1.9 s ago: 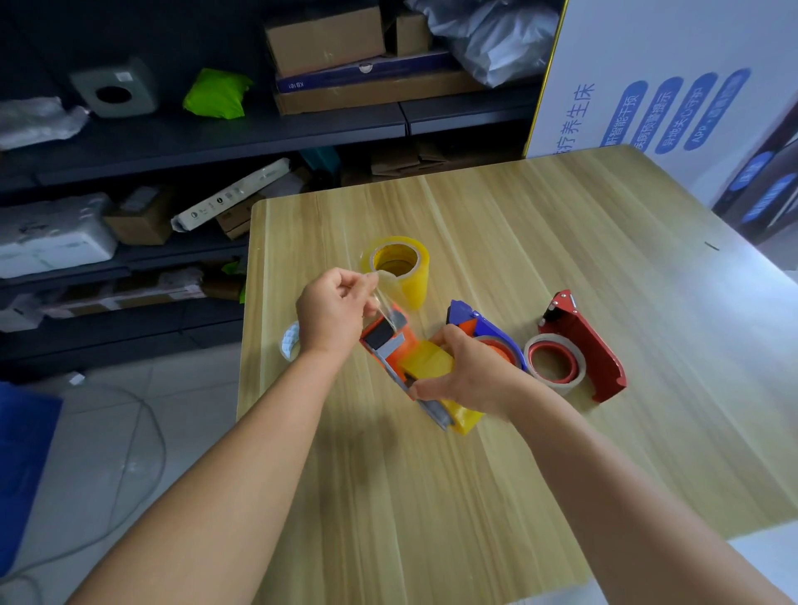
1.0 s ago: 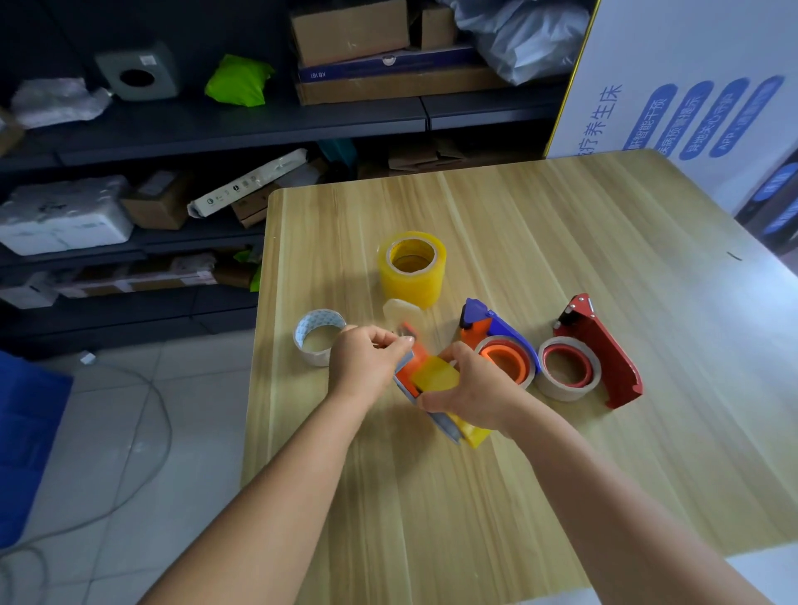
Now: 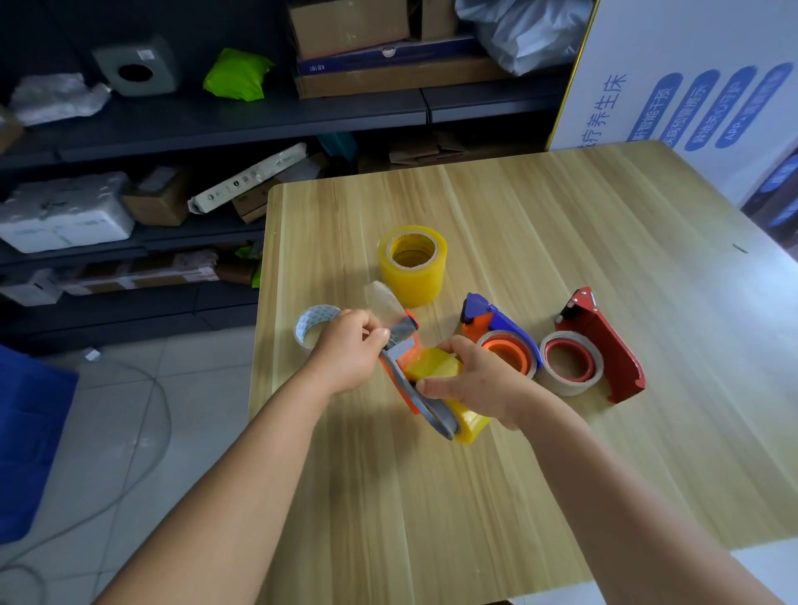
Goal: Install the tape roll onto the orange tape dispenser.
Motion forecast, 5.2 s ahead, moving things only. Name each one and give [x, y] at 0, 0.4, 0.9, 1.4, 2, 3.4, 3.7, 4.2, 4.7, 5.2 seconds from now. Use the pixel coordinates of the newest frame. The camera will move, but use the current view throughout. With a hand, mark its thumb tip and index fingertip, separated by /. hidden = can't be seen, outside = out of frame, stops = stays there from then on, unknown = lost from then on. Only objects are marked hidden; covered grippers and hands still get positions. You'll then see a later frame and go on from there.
orange and grey tape dispenser with yellow roll: [430, 380] [431, 368] [431, 378] [428, 386] [422, 388] [431, 391] [431, 395] [429, 395] [422, 404] [426, 402]
left hand: [381, 328]/[378, 341] [391, 330]/[391, 313] [381, 291]/[386, 313] [382, 345]/[383, 347] [383, 363]/[398, 351] [402, 343]/[387, 336] [378, 330]/[381, 327] [403, 347]/[393, 353] [378, 362]/[384, 354] [378, 334]/[375, 343]
right hand: [413, 380]/[430, 349] [424, 399]/[436, 347] [426, 407]/[438, 353] [430, 417]/[428, 362] [408, 412]/[422, 348] [406, 409]/[427, 344] [405, 410]/[428, 348] [406, 412]/[428, 351] [408, 422]/[420, 320] [407, 418]/[427, 338]

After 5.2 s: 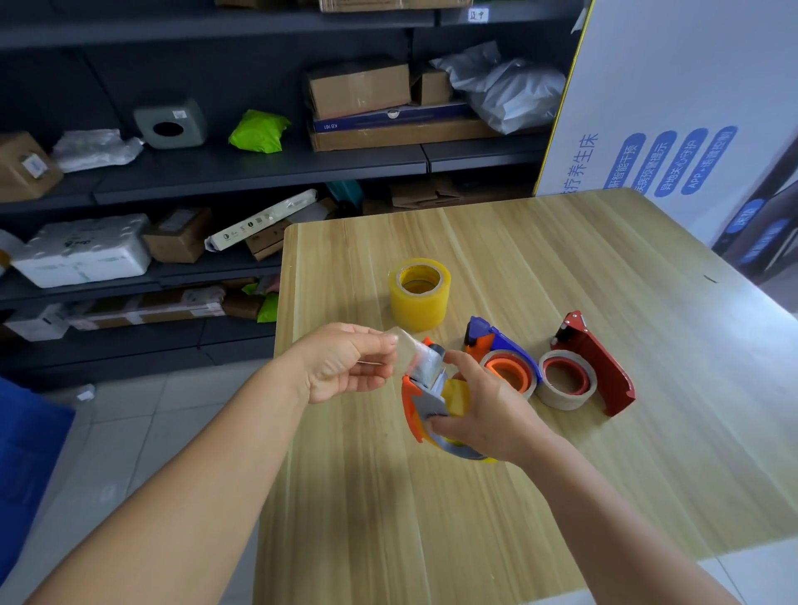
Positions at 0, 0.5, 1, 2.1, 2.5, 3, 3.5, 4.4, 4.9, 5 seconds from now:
orange and grey tape dispenser with yellow roll: [441, 405] [440, 390] [443, 370] [439, 407] [449, 387] [451, 364] [434, 363] [403, 395] [388, 517] [384, 542]
left hand: [400, 341]/[397, 349] [407, 291]/[402, 312] [399, 235]/[397, 251] [401, 196]/[406, 216] [332, 262]/[334, 264] [345, 358]/[340, 350] [377, 376]/[378, 380] [426, 483]/[398, 423] [403, 594]/[406, 561] outside/[400, 584]
right hand: [425, 419]/[440, 348] [429, 410]/[445, 351] [447, 412]/[460, 355] [444, 429]/[451, 390] [459, 415]/[469, 383] [460, 381]/[472, 289] [449, 364]/[443, 294] [392, 364]/[417, 317] [352, 497]/[378, 458] [351, 512]/[375, 473]

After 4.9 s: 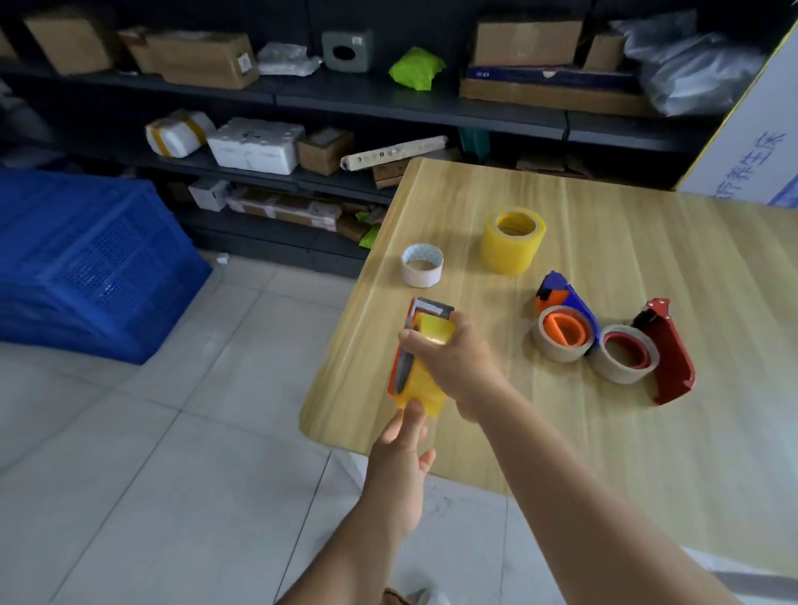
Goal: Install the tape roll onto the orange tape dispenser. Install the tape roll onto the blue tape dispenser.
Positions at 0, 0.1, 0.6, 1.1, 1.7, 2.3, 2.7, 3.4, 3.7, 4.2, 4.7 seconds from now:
orange and grey tape dispenser with yellow roll: [423, 357] [413, 374] [374, 397] [370, 391] [372, 390] [370, 393] [377, 377] stops
thin clear tape roll with red core: [562, 334] [562, 334] [562, 334] [562, 334] [562, 334] [562, 334] [562, 334] [562, 334] [562, 334] [544, 326] [530, 281]
left hand: [416, 403]/[424, 400] [403, 416]/[413, 416] [357, 433]/[377, 440] [357, 419]/[378, 436] [360, 412]/[349, 421] [361, 412]/[352, 406] [394, 396]/[406, 335] [540, 355]/[561, 316] [537, 346]/[530, 323] [550, 352]/[534, 296] [543, 311]/[522, 258]
right hand: [403, 326]/[429, 319] [399, 337]/[423, 329] [370, 380]/[386, 368] [368, 369]/[375, 365] [373, 364]/[384, 364] [376, 361]/[393, 357] [421, 387]/[452, 346] [578, 346]/[584, 320] [585, 338]/[578, 316] [540, 342]/[553, 288] [519, 318]/[529, 255]

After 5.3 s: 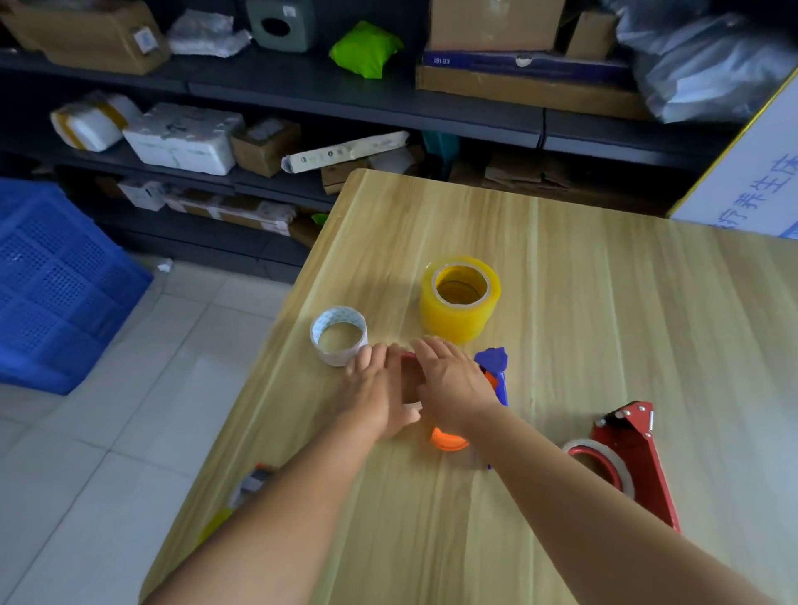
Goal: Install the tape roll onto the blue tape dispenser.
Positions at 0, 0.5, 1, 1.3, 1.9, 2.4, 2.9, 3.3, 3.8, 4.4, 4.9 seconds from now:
thin clear tape roll with red core: [405, 383] [408, 356] [410, 366] stops
yellow tape roll: [460, 289] [460, 289] [470, 278] [483, 283] [494, 364] [510, 392] [503, 422] [497, 405] [491, 406] [486, 424] [473, 418]
left hand: [423, 401]/[402, 346] [422, 362]/[402, 307] [445, 299]/[416, 285] [457, 292]/[444, 284] [465, 369]/[470, 314] [510, 385]/[517, 339] [485, 408]/[492, 382] [443, 372]/[453, 396] [471, 371]/[467, 374] [445, 378]/[442, 401] [441, 383]/[440, 392]
right hand: [424, 381]/[411, 332] [452, 321]/[445, 288] [463, 322]/[464, 301] [472, 341]/[473, 317] [505, 375]/[512, 329] [510, 399]/[528, 358] [500, 418]/[511, 365] [502, 415]/[519, 364] [491, 426]/[502, 374] [490, 431]/[497, 377] [469, 423]/[478, 366]

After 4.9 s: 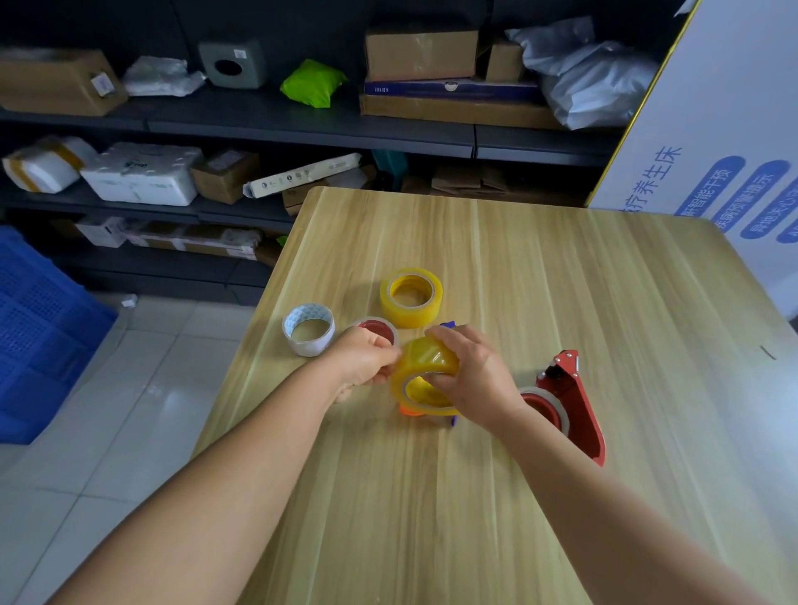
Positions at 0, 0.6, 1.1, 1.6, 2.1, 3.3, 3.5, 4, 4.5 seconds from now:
blue and orange tape dispenser: [429, 380] [429, 380] [429, 380] [429, 380] [464, 392] [479, 447] [478, 447] [474, 448] [470, 443]
yellow tape roll: [429, 375] [422, 382] [431, 387] [448, 390] [463, 410] [501, 449] [502, 450] [498, 450] [495, 447]
left hand: [399, 349]/[398, 355] [381, 360]/[389, 361] [380, 381]/[396, 373] [400, 413]/[409, 389] [443, 398]/[439, 403] [403, 386]/[412, 385] [405, 407]/[405, 397] [380, 412]/[384, 405] [381, 418]/[387, 408]
right hand: [424, 377]/[428, 330] [428, 362]/[422, 331] [438, 378]/[441, 345] [424, 416]/[433, 382] [458, 430]/[465, 390] [468, 458]/[489, 411] [460, 435]/[488, 425] [465, 447]/[476, 412] [467, 447]/[474, 414]

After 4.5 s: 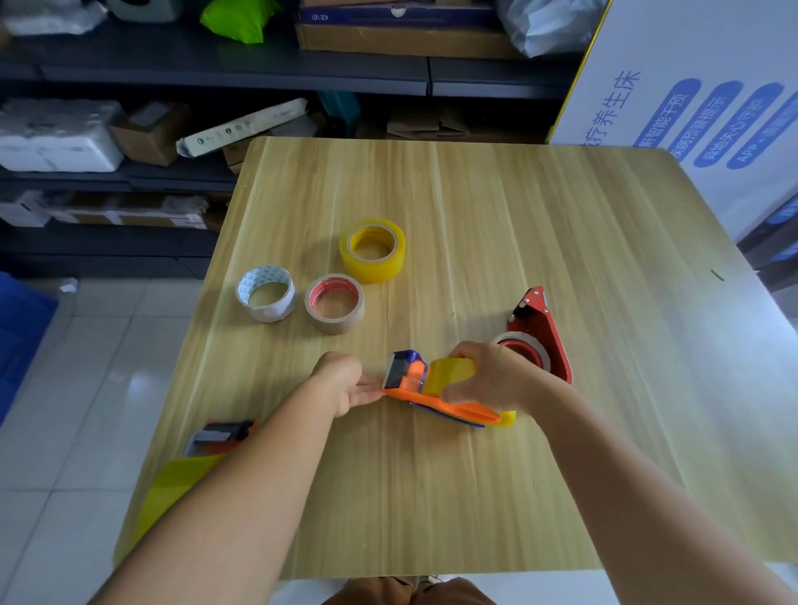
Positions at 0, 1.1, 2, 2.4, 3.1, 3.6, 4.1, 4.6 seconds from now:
blue and orange tape dispenser: [443, 389] [429, 340] [431, 324] [429, 329] [434, 330] [454, 342] [462, 343] [469, 334]
yellow tape roll: [468, 390] [449, 355] [447, 345] [449, 348] [452, 347] [454, 346] [460, 347] [462, 351]
left hand: [352, 377]/[358, 366] [360, 262]/[361, 278] [340, 265]/[345, 278] [361, 262]/[368, 281] [392, 262]/[394, 281] [407, 201]/[405, 225] [357, 163]/[366, 182] [297, 259]/[305, 266]
right hand: [440, 394]/[445, 361] [438, 369]/[440, 331] [437, 362]/[441, 325] [424, 370]/[437, 300] [407, 340]/[427, 288] [426, 353]/[444, 297] [431, 359]/[448, 299] [440, 349]/[455, 296]

